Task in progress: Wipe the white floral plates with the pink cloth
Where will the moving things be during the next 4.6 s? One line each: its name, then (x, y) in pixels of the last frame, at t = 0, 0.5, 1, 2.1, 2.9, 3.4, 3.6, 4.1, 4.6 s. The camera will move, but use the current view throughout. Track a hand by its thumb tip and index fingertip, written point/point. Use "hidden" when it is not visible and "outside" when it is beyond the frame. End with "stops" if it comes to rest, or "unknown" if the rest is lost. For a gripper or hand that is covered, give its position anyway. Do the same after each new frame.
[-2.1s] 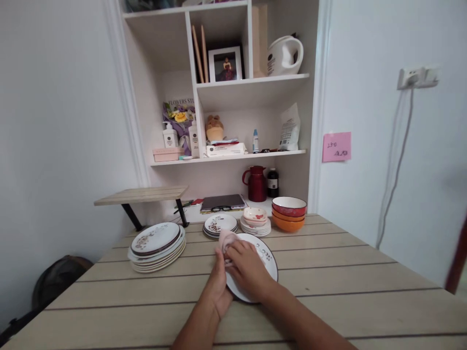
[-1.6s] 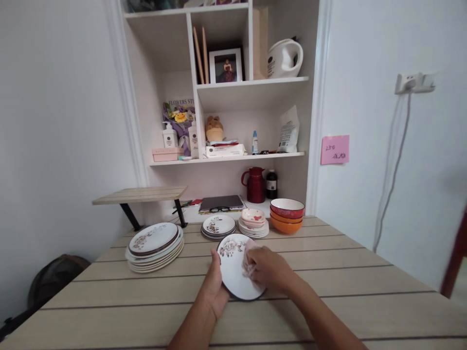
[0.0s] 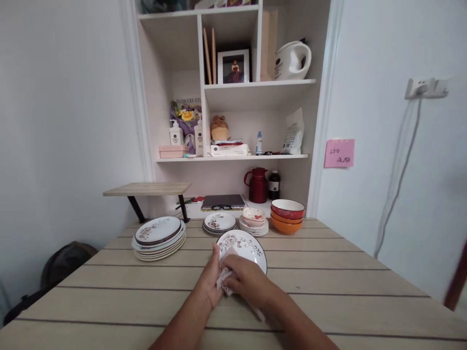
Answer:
pink cloth: (226, 273) (247, 275) (243, 238) (237, 269) (248, 238) (236, 229) (246, 238) (231, 249) (243, 274)
left hand: (221, 244)/(241, 251) (219, 244)/(239, 247) stops
right hand: (231, 284)/(223, 274) (249, 284)/(245, 277) (245, 251)/(241, 243) (237, 284)/(232, 273) (247, 246)/(245, 240) (232, 250)/(225, 238) (246, 252)/(241, 243) (231, 270)/(224, 261) (241, 265)/(245, 273)

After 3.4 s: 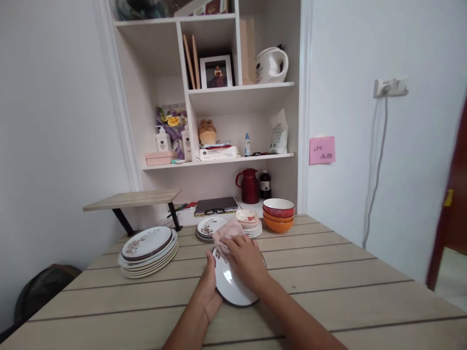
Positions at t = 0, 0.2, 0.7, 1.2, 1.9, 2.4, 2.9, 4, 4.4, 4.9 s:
pink cloth: (228, 234) (239, 243) (224, 256) (239, 281) (246, 280) (232, 246) (234, 277) (240, 241) (238, 287) (237, 252)
right hand: (226, 257)/(218, 245) (240, 258)/(235, 248) (225, 279)/(219, 269) (236, 272)/(241, 280) (246, 282)/(246, 283) (232, 257)/(225, 250) (235, 288)/(229, 282) (241, 259)/(235, 252) (240, 290)/(231, 283) (237, 257)/(234, 250)

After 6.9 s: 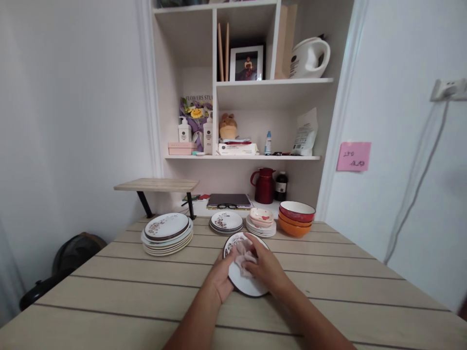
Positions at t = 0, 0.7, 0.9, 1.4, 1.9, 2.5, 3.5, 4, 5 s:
white floral plate with dark rim: (247, 264) (248, 265) (249, 264) (239, 262) (245, 267) (247, 265) (257, 277) (253, 271) (234, 259)
pink cloth: (243, 259) (236, 258) (233, 240) (252, 268) (253, 266) (240, 291) (247, 288) (248, 266) (244, 281)
left hand: (239, 248)/(244, 245) (228, 245)/(242, 247) (225, 243)/(239, 244) (221, 245)/(234, 243) (220, 246)/(242, 245) (222, 245)/(243, 249) (225, 246)/(247, 249) (227, 245)/(246, 246) (214, 243)/(231, 243)
right hand: (248, 265)/(244, 235) (237, 271)/(229, 261) (232, 252)/(227, 248) (249, 262)/(248, 257) (249, 252)/(244, 246) (232, 268)/(228, 264) (235, 260)/(232, 259) (242, 248)/(240, 245) (242, 257)/(242, 257)

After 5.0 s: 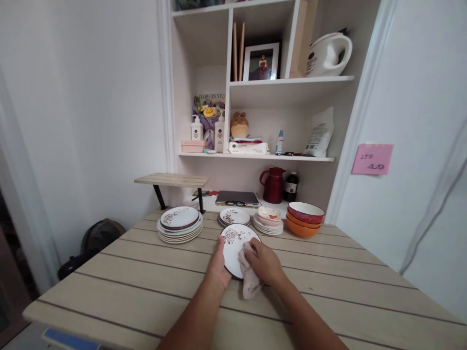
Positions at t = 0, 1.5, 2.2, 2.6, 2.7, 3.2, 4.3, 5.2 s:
white floral plate with dark rim: (241, 252) (249, 257) (248, 256) (245, 252) (248, 256) (243, 253) (249, 241) (229, 259)
pink cloth: (249, 272) (234, 247) (236, 243) (244, 269) (236, 254) (241, 249) (246, 240) (234, 238)
right hand: (248, 251)/(248, 250) (239, 263)/(232, 246) (238, 256)/(235, 238) (242, 274)/(241, 259) (235, 267)/(232, 249) (254, 242)/(258, 220) (262, 236)/(253, 235) (247, 236)/(233, 242)

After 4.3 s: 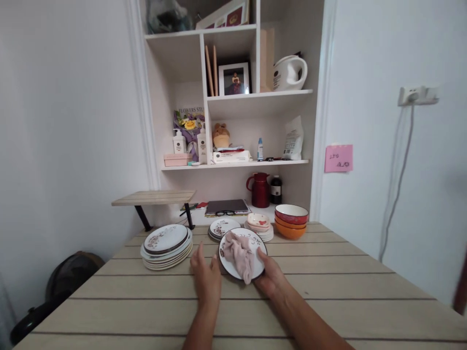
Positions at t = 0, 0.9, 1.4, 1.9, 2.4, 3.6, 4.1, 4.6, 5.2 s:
white floral plate with dark rim: (242, 255) (222, 279) (248, 255) (232, 271) (236, 265) (242, 261) (245, 256) (235, 267) (239, 260)
pink cloth: (239, 254) (226, 254) (244, 262) (237, 255) (246, 261) (228, 253) (245, 258) (229, 251) (225, 251)
right hand: (254, 247)/(246, 246) (239, 250)/(225, 259) (263, 239)/(247, 244) (245, 245)/(229, 253) (251, 241)/(235, 250) (254, 239)/(240, 243) (259, 237)/(245, 240) (247, 243)/(234, 247) (252, 238)/(240, 243)

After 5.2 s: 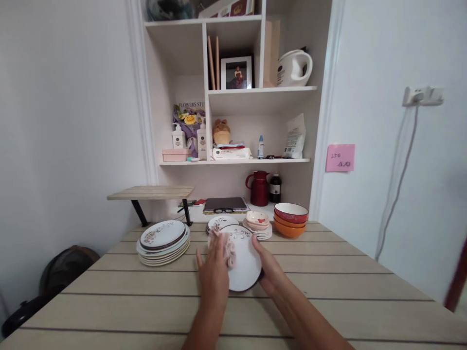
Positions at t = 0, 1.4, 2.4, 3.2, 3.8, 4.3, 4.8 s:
white floral plate with dark rim: (237, 258) (249, 250) (243, 256) (243, 255) (240, 258) (240, 258) (237, 261)
pink cloth: (223, 248) (243, 253) (230, 246) (239, 251) (248, 254) (248, 257) (242, 259)
left hand: (220, 259)/(225, 235) (242, 266)/(249, 245) (229, 256)/(233, 235) (238, 261)/(241, 239) (248, 269)/(247, 241) (215, 243)/(212, 239) (217, 246)/(231, 242)
right hand: (251, 236)/(239, 240) (262, 233)/(248, 235) (256, 234)/(242, 238) (256, 234)/(243, 237) (253, 237)/(240, 239) (253, 236)/(238, 241) (251, 237)/(242, 240)

